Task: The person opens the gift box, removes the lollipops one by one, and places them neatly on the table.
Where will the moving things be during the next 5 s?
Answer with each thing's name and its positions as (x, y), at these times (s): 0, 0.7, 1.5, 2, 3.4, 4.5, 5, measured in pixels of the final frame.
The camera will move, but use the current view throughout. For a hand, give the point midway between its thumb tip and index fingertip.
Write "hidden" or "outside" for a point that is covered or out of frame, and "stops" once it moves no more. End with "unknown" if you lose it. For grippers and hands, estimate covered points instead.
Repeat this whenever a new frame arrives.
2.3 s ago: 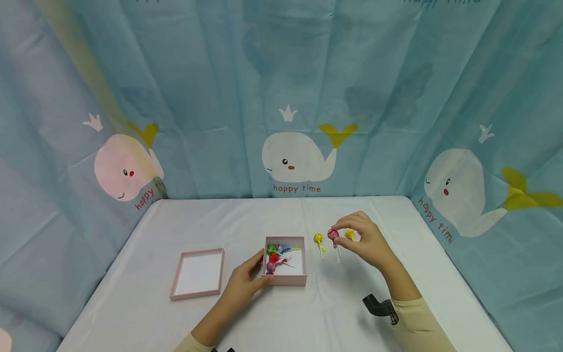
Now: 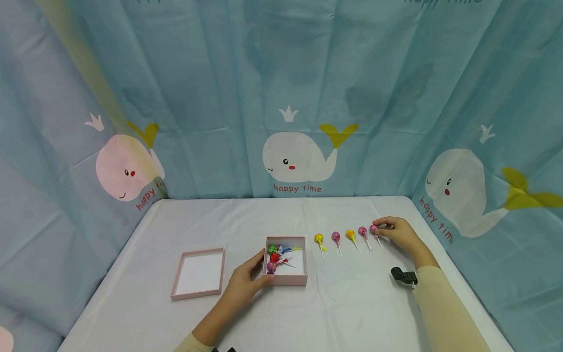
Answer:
right hand: (370, 228) (370, 228) (372, 225) (368, 216) (318, 220) (277, 243) (268, 258)

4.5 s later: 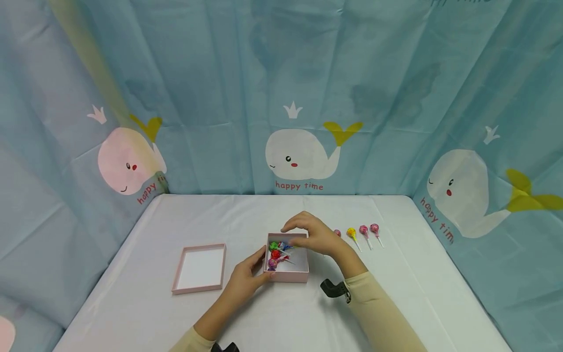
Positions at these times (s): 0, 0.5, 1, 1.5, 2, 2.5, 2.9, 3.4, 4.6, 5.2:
pink lollipop: (273, 263) (273, 263) (273, 263) (275, 265) (275, 265) (274, 262) (276, 254) (291, 246) (326, 257) (327, 262)
right hand: (279, 240) (270, 255) (266, 261) (267, 266) (267, 268) (266, 264) (268, 257) (284, 249) (318, 260) (321, 264)

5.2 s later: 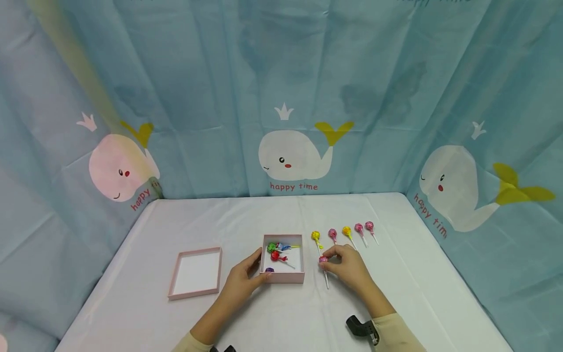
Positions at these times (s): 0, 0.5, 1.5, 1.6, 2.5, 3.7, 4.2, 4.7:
right hand: (317, 264) (317, 266) (316, 255) (316, 252) (271, 253) (259, 277) (260, 276) (261, 271)

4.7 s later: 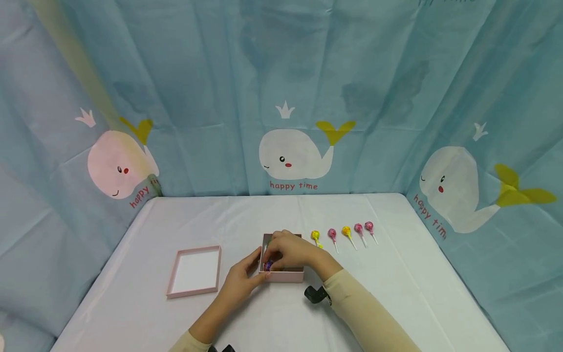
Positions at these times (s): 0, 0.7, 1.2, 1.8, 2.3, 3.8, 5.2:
purple lollipop: (268, 265) (271, 251) (282, 240) (304, 235) (321, 237) (341, 255) (340, 260)
right hand: (260, 270) (263, 254) (274, 241) (296, 237) (314, 239) (337, 258) (336, 261)

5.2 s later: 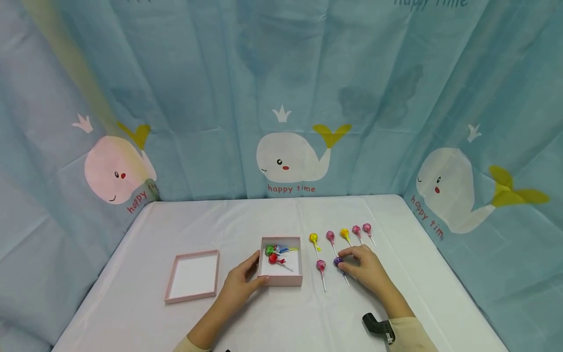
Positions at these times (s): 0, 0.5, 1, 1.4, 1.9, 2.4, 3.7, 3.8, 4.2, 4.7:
right hand: (334, 263) (334, 264) (334, 257) (325, 246) (302, 236) (278, 239) (264, 260) stops

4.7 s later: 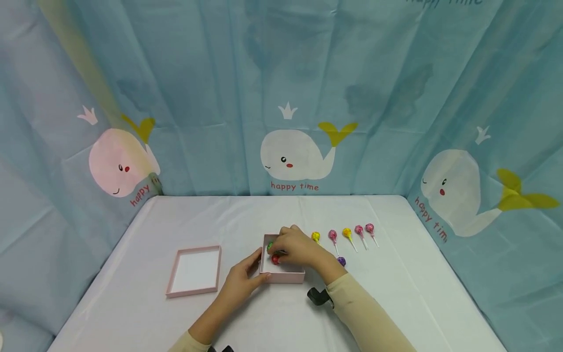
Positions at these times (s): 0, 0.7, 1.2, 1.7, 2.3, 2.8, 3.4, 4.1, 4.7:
red lollipop: (275, 259) (274, 260) (274, 253) (280, 241) (309, 231) (335, 235) (354, 243) (359, 252) (359, 256)
right hand: (266, 261) (265, 263) (264, 256) (272, 243) (302, 232) (330, 235) (350, 244) (355, 253) (355, 258)

